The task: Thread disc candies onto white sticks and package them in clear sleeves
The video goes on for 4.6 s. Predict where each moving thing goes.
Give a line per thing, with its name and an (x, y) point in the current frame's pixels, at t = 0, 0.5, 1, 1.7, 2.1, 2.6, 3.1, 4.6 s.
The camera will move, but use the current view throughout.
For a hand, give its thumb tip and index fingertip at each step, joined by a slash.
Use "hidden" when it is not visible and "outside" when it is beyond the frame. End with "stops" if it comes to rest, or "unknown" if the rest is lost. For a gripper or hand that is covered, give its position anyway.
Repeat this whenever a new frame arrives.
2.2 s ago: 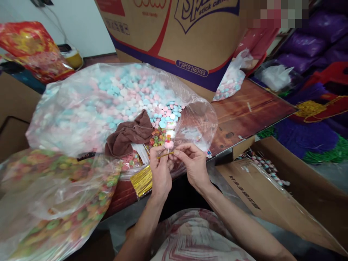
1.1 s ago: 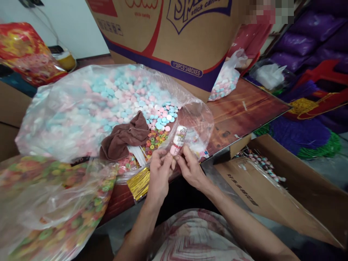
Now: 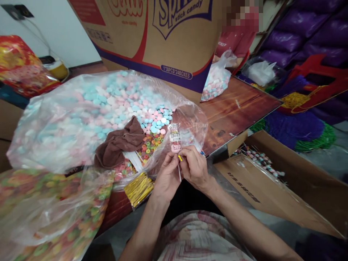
candy stick in clear sleeve: (175, 141) (180, 142) (189, 152) (214, 143) (279, 157) hidden hidden hidden
single gold twist tie: (180, 157) (184, 160) (201, 154) hidden hidden hidden hidden hidden
bundle of gold twist ties: (139, 189) (139, 189) (139, 189) (139, 189) (139, 189) (144, 186) (124, 189) (120, 196)
large clear bag of pastel disc candies: (108, 119) (108, 119) (108, 119) (108, 119) (108, 119) (108, 119) (109, 124) (87, 122)
left hand: (180, 156)/(176, 155) (183, 156)/(179, 157) (182, 150)/(191, 159) (214, 158)/(213, 160) (210, 170)/(214, 169) (146, 191)/(137, 175) (129, 187)/(127, 194) (151, 172)/(147, 160)
right hand: (183, 157)/(175, 156) (186, 158)/(179, 159) (197, 153)/(196, 157) (219, 166)/(212, 172) (256, 150)/(251, 152) (182, 173)/(180, 166) (165, 169)/(161, 163) unknown

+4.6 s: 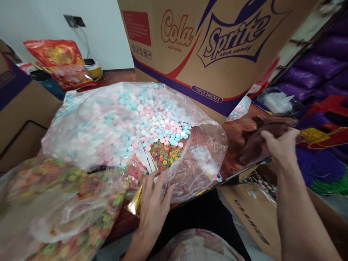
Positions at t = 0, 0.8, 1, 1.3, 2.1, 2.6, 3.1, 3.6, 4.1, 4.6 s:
large clear bag of pastel disc candies: (133, 129) (136, 131) (138, 130) (144, 128) (142, 126) (137, 127) stops
left hand: (169, 185)/(167, 172) (161, 174)/(167, 171) (160, 175)/(165, 171) (161, 176)/(167, 173) (164, 178)/(171, 174) (164, 178)/(170, 172) (172, 181)/(180, 178) (180, 185)/(185, 184) stops

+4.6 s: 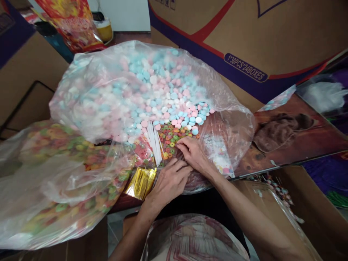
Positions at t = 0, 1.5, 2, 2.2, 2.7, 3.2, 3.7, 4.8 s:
left hand: (186, 171)/(193, 170) (179, 160)/(182, 157) (183, 160)/(184, 159) (183, 158)/(184, 157) unknown
right hand: (178, 144)/(176, 147) (187, 155)/(184, 154) (188, 154)/(185, 154) (188, 152)/(185, 153) (195, 133)/(188, 133) (194, 133)/(192, 135) (180, 133)/(172, 133) (191, 136)/(188, 130)

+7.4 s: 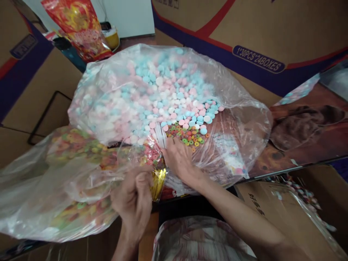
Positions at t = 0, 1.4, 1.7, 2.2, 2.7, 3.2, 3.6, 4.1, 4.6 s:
white stick: hidden (215, 147) (214, 153) (194, 146) (190, 146) (191, 147) (195, 148) (206, 145) (208, 143)
pastel disc candy: hidden hidden hidden hidden (181, 135) (184, 138) (195, 144) (204, 143) (206, 141)
right hand: (166, 148)/(166, 148) (224, 149)/(216, 148) (226, 156)/(219, 158) (202, 151)/(197, 156) (198, 152)/(191, 152) (196, 152)/(190, 157) (199, 149)/(193, 152) (209, 147)/(203, 149) (213, 146)/(205, 145)

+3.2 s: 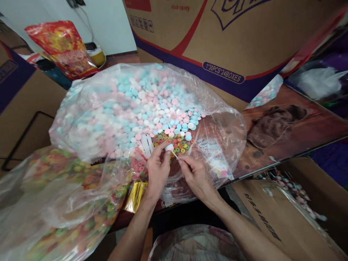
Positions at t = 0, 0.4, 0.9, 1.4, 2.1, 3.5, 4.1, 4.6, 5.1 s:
white stick: (176, 155) (180, 156) (191, 152) (192, 149) (185, 147) (182, 151) (180, 159) (179, 162) (190, 146)
pastel disc candy: (169, 147) (179, 152) (189, 150) (191, 148) (187, 148) (184, 153) (178, 156) (178, 157) (189, 143)
red-orange ring candy: hidden hidden hidden hidden (177, 140) (176, 145) (176, 151) (177, 152) (188, 139)
left hand: (170, 150)/(169, 143) (178, 156)/(181, 148) (175, 140)/(179, 138) (180, 140)/(182, 142) (181, 141)/(179, 139) (179, 141)/(178, 144) (177, 142)/(177, 145) (179, 145)/(179, 148) unknown
right hand: (181, 160)/(175, 166) (184, 157)/(179, 160) (194, 154)/(189, 156) (197, 153)/(190, 152) (195, 155)/(188, 155) (191, 158)/(188, 165) (183, 162)/(182, 171) (182, 161)/(182, 170) (192, 149)/(188, 156)

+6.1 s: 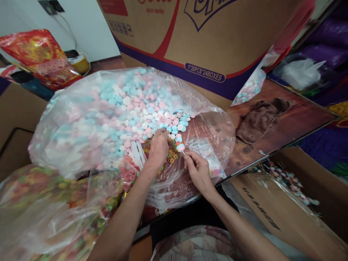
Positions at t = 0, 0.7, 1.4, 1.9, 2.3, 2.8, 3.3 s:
white stick: (182, 151) (174, 150) (177, 155) (178, 157) (183, 157) (191, 154) (193, 154)
pastel disc candy: (181, 147) (176, 153) (177, 155) (177, 153) (183, 156) (190, 151) (191, 151)
red-orange ring candy: (179, 144) (173, 150) (174, 152) (174, 150) (181, 149) (188, 148) (188, 148)
pastel disc candy: hidden (165, 140) (168, 144) (172, 147) (180, 152) (186, 145) (187, 145)
left hand: (165, 137)/(172, 136) (168, 143)/(167, 135) (170, 147)/(170, 138) (170, 151)/(175, 142) (177, 154)/(182, 147) (173, 143)/(176, 142) (172, 144)/(176, 144)
right hand: (186, 155)/(183, 162) (183, 160)/(178, 160) (183, 162)/(184, 170) (183, 159)/(183, 168) (183, 156)/(185, 167) (193, 154)/(194, 165) (193, 155)/(194, 165)

